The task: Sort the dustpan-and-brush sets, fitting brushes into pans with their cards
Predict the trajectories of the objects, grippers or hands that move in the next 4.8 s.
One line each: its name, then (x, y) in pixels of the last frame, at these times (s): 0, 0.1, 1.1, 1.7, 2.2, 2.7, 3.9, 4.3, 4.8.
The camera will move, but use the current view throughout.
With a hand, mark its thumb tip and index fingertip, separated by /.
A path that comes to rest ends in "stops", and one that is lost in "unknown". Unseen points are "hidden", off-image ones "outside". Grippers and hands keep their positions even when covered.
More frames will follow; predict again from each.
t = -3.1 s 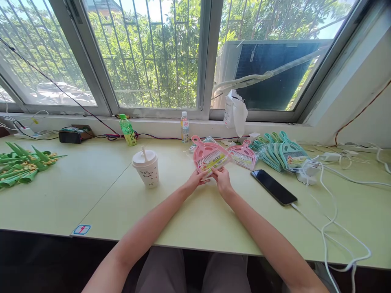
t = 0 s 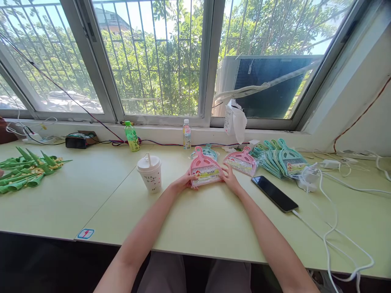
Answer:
packaged pink dustpan-and-brush set: (205, 169) (205, 170) (206, 167) (202, 153) stops
pink dustpan: (241, 161) (241, 161) (241, 161) (241, 161) (241, 161) (240, 160) (207, 178) (203, 171) (205, 168)
pink brush with white bristles: (242, 160) (242, 160) (242, 160) (242, 160) (242, 160) (241, 160) (206, 177) (202, 169) (204, 166)
colorful printed label card: (239, 167) (239, 167) (239, 167) (239, 167) (239, 167) (237, 165) (210, 188) (208, 178) (214, 175)
clear plastic wrapper: (241, 164) (241, 164) (241, 164) (241, 164) (241, 164) (239, 162) (207, 181) (204, 174) (207, 170)
left hand: (199, 179)/(199, 169) (199, 177)/(199, 169) (193, 171)/(194, 172) (183, 170)/(187, 169) (188, 171)/(192, 172) (188, 172)/(192, 173) (200, 171)/(201, 170) (195, 167)/(194, 166) (198, 168)/(198, 166)
right hand: (220, 174)/(222, 165) (219, 176)/(218, 169) (214, 177)/(215, 171) (207, 159)/(211, 157) (210, 158)/(212, 154) (249, 160)/(256, 161) (219, 172)/(217, 167) (214, 177)/(215, 184) (220, 172)/(219, 171)

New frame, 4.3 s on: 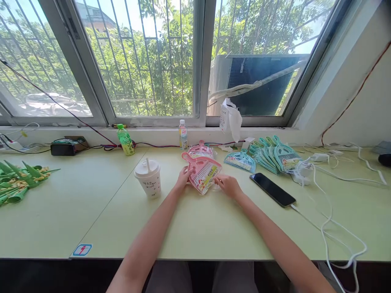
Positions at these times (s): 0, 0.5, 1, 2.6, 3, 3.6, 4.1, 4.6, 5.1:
pink dustpan: (202, 172) (205, 169) (204, 171) (223, 165) (219, 168) (209, 175) (203, 173) (209, 180) (212, 184)
pink brush with white bristles: (202, 170) (203, 167) (203, 169) (222, 164) (219, 167) (208, 174) (203, 172) (210, 180) (212, 183)
colorful printed label card: (208, 179) (214, 176) (214, 178) (231, 172) (228, 174) (221, 180) (224, 178) (242, 176) (242, 176)
clear plastic wrapper: (204, 175) (207, 171) (206, 172) (172, 160) (165, 159) stops
left hand: (194, 168)/(193, 167) (198, 170)/(198, 167) (198, 171)/(197, 168) (174, 166)/(167, 163) (169, 165)/(167, 164) unknown
right hand: (215, 177)/(216, 185) (220, 172)/(219, 171) (217, 175)/(219, 169) (234, 172)/(235, 166) (232, 173)/(232, 167) (223, 175)/(222, 170) (221, 180)/(221, 173) (221, 173)/(219, 172) (212, 176)/(214, 173)

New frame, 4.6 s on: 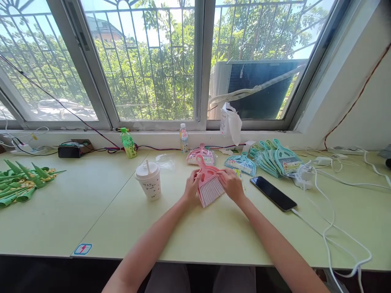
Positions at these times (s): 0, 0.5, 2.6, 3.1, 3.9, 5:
pink dustpan: (208, 182) (211, 187) (201, 181) (203, 186) (221, 200) (222, 201)
pink brush with white bristles: (209, 182) (211, 185) (246, 178) (234, 194) (223, 199) (223, 200)
left hand: (200, 173)/(201, 170) (206, 179)/(205, 173) (190, 171)/(191, 179) (191, 176)/(188, 183) (199, 180)/(201, 175) (205, 186)/(209, 184)
right hand: (220, 175)/(218, 174) (211, 178)/(214, 175) (242, 173)/(244, 178) (229, 185)/(232, 186) (217, 189)/(220, 188) (214, 188)/(214, 188)

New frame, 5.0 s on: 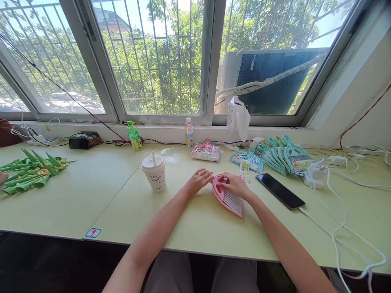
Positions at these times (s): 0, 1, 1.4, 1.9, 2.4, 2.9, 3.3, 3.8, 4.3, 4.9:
pink dustpan: (226, 196) (231, 196) (231, 195) (228, 196) (225, 196) (226, 196) (223, 196) (221, 188) (209, 171) (199, 164)
pink brush with white bristles: (228, 195) (233, 193) (233, 193) (230, 194) (226, 193) (227, 194) (225, 193) (221, 186) (209, 169) (199, 163)
colorful printed label card: (244, 170) (244, 170) (244, 170) (244, 170) (244, 170) (244, 170) (244, 170) (244, 170) (247, 164) (232, 168)
left hand: (209, 180)/(214, 179) (210, 183)/(216, 181) (210, 183)/(215, 181) (210, 183)/(215, 181) (211, 183)/(217, 182) (212, 182)/(218, 183) (211, 181)/(219, 180) (217, 176)/(219, 173) (204, 171)/(203, 166) (200, 170)/(195, 163)
right hand: (219, 183)/(219, 183) (221, 184)/(220, 184) (220, 184)/(220, 183) (219, 185)/(220, 184) (217, 184)/(217, 182) (216, 183)/(217, 182) (216, 182)/(217, 182) (219, 175)/(221, 174) (240, 171)/(238, 167) (229, 173)/(227, 175)

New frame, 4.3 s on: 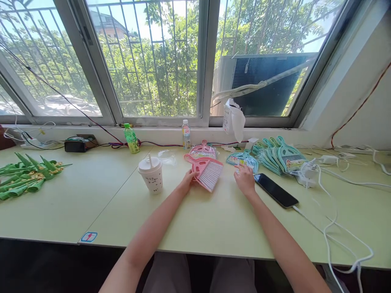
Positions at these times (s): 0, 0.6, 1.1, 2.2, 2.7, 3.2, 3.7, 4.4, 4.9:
pink dustpan: (206, 173) (196, 165) (205, 170) (204, 168) (202, 168) (206, 170) stops
pink brush with white bristles: (205, 171) (195, 165) (205, 168) (202, 167) (201, 166) (205, 168) stops
colorful printed label card: (241, 165) (226, 169) (227, 159) (211, 171) (210, 170) (214, 174) stops
left hand: (201, 173)/(200, 168) (197, 171)/(191, 165) (207, 177)/(202, 166) (206, 179)/(202, 166) (206, 179)/(203, 167) (208, 179)/(207, 169) stops
right hand: (236, 172)/(234, 168) (225, 174)/(224, 176) (226, 171)/(221, 166) (211, 180)/(207, 171) (217, 173)/(220, 166) (215, 176)/(214, 174) stops

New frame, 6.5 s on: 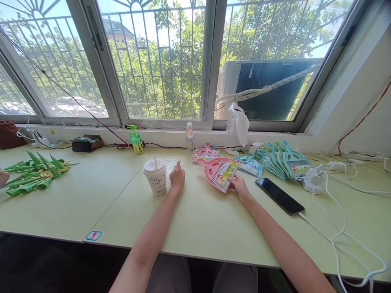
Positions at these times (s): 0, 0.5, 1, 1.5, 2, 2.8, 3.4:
clear plastic wrapper: (172, 161) (178, 162) (182, 170) (183, 170) (185, 164) (199, 152) (199, 157)
left hand: (183, 170)/(179, 163) (179, 168)/(183, 165) (196, 174)/(200, 168) (188, 176)/(192, 176) (183, 173)/(190, 166) (198, 169)/(193, 156) (191, 163)/(198, 162)

